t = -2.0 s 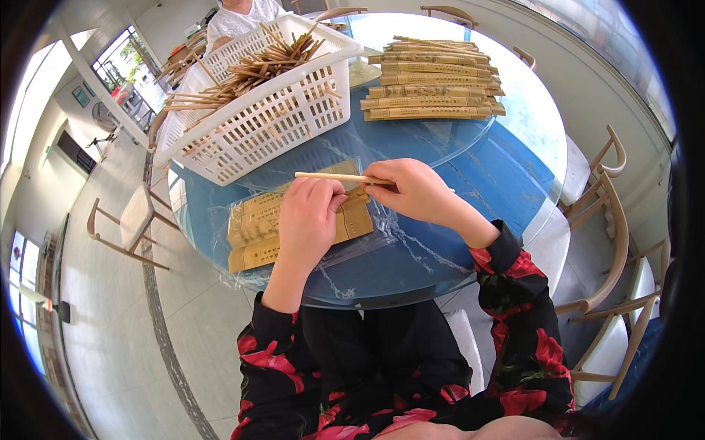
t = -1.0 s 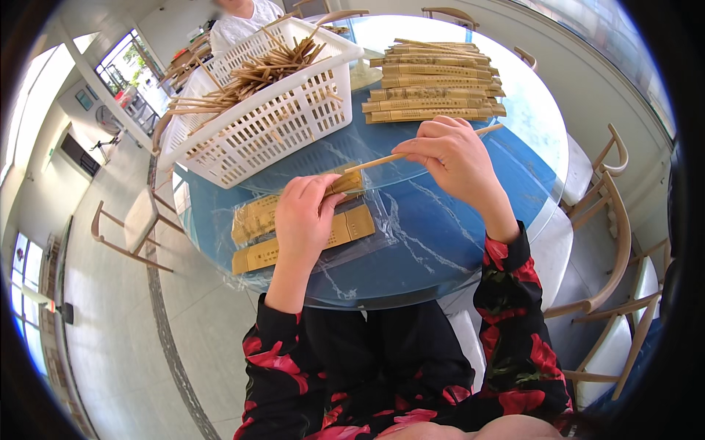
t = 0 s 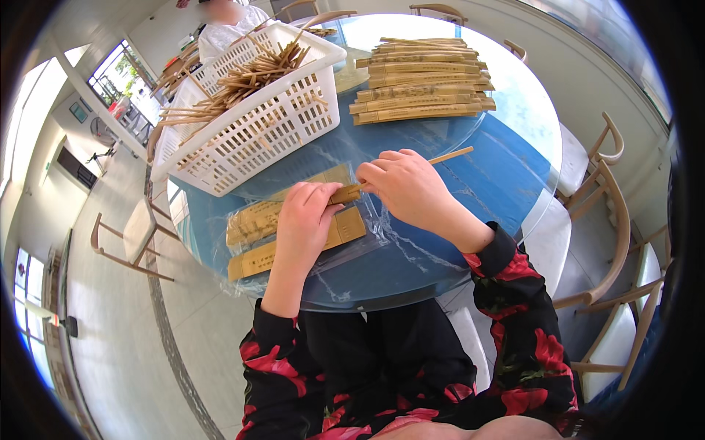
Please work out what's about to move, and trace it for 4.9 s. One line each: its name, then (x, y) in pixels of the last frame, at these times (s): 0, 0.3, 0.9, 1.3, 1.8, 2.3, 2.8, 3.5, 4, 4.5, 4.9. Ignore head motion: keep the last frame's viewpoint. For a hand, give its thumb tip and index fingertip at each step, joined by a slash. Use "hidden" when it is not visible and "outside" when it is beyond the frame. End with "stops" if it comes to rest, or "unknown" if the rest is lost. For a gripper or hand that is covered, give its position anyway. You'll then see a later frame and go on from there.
wooden chopstick: (401, 173) (377, 158) (336, 196) (331, 185) hidden hidden hidden hidden hidden hidden hidden
tan printed paper chopstick sleeve: (296, 210) (277, 207) (290, 213) (285, 206) (298, 208) (305, 188) (309, 201) (311, 205) (420, 99) stops
left hand: (338, 205)/(336, 187) (319, 194)/(317, 175) (326, 204)/(337, 185) (309, 199)/(311, 183) (329, 206)/(332, 193) (331, 196)/(327, 171) (337, 201)/(332, 184) (352, 198)/(349, 177) (356, 186)/(352, 168) (335, 185)/(334, 179) (208, 90)/(207, 84)
right hand: (370, 186)/(371, 183) (394, 151)/(401, 141) (367, 179)/(365, 178) (384, 155)/(377, 169) (357, 191)/(367, 216) (371, 166)/(374, 190) (375, 167)/(371, 194) (375, 189)/(372, 179) (479, 97)/(478, 87) (358, 158)/(344, 143) (356, 167)/(340, 156)

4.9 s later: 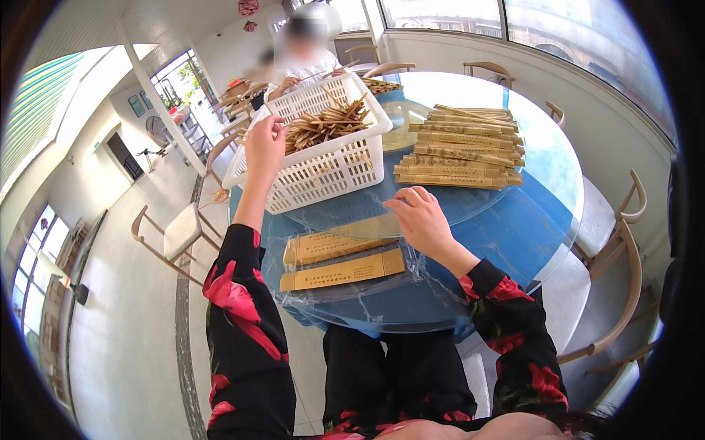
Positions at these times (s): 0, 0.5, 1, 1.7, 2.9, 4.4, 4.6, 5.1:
wooden chopstick: hidden hidden (327, 158) (414, 215) (415, 214) (412, 222) (412, 222) (414, 216)
tan printed paper chopstick sleeve: hidden hidden hidden (341, 271) (338, 267) (334, 274) (335, 272) (301, 229)
left hand: (283, 128)/(283, 123) (306, 117)/(307, 119) (248, 182)/(249, 182) (358, 283)/(353, 267) (351, 276)/(347, 263) (352, 274)/(349, 262) (349, 274)/(347, 266) (291, 251)/(270, 221)
right hand: (399, 217)/(387, 206) (403, 217)/(394, 209) (391, 214)/(383, 189) (398, 220)/(396, 215) (395, 218)/(395, 213) (394, 226)/(394, 224) (393, 225)/(394, 223) (394, 217)/(401, 216)

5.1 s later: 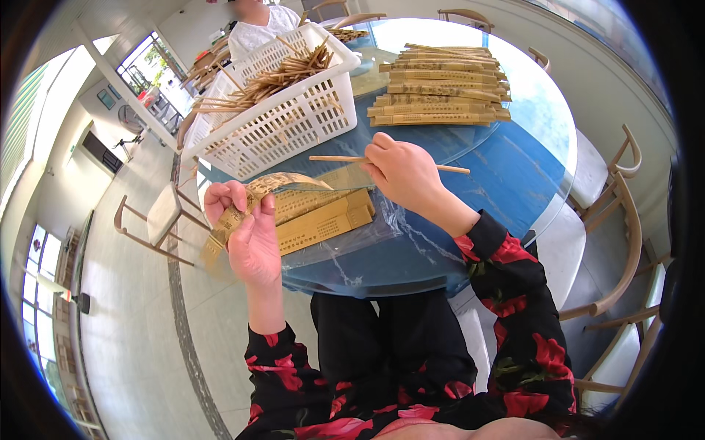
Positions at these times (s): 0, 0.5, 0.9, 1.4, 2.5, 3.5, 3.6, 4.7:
wooden chopstick: (390, 162) (380, 184) (384, 181) (373, 192) (372, 194) (399, 172) (400, 173) (413, 180)
tan printed paper chopstick sleeve: (258, 189) (303, 201) (317, 202) (316, 209) (312, 206) (306, 207) stops
left hand: (250, 215)/(224, 186) (286, 217)/(274, 187) (273, 201)/(271, 180) (328, 208)/(327, 200) (353, 217)/(355, 222) (347, 204)/(340, 192) (346, 205)/(339, 192) (338, 202)/(339, 200)
right hand: (368, 164)/(376, 163) (356, 194)/(355, 190) (364, 197)/(372, 196) (362, 202)/(358, 206) (361, 205)/(357, 200) (381, 170)/(377, 175) (384, 172)/(379, 173) (395, 187)/(391, 184)

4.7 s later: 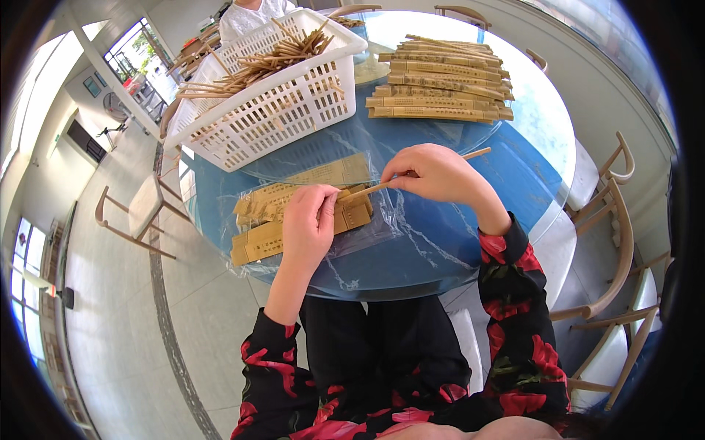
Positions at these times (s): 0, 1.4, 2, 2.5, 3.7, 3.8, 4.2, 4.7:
left hand: (332, 197)/(332, 195) (332, 197)/(332, 195) (329, 197)/(331, 194) (344, 206)/(349, 199) (361, 204)/(367, 188) (361, 205)/(366, 190) (362, 210)/(360, 201) (358, 204)/(358, 199)
right hand: (393, 183)/(388, 179) (361, 206)/(364, 202) (362, 197)/(359, 194) (358, 204)/(363, 201) (257, 107)/(256, 113) (260, 107)/(259, 113) (271, 59)/(264, 53) (283, 52)/(284, 53)

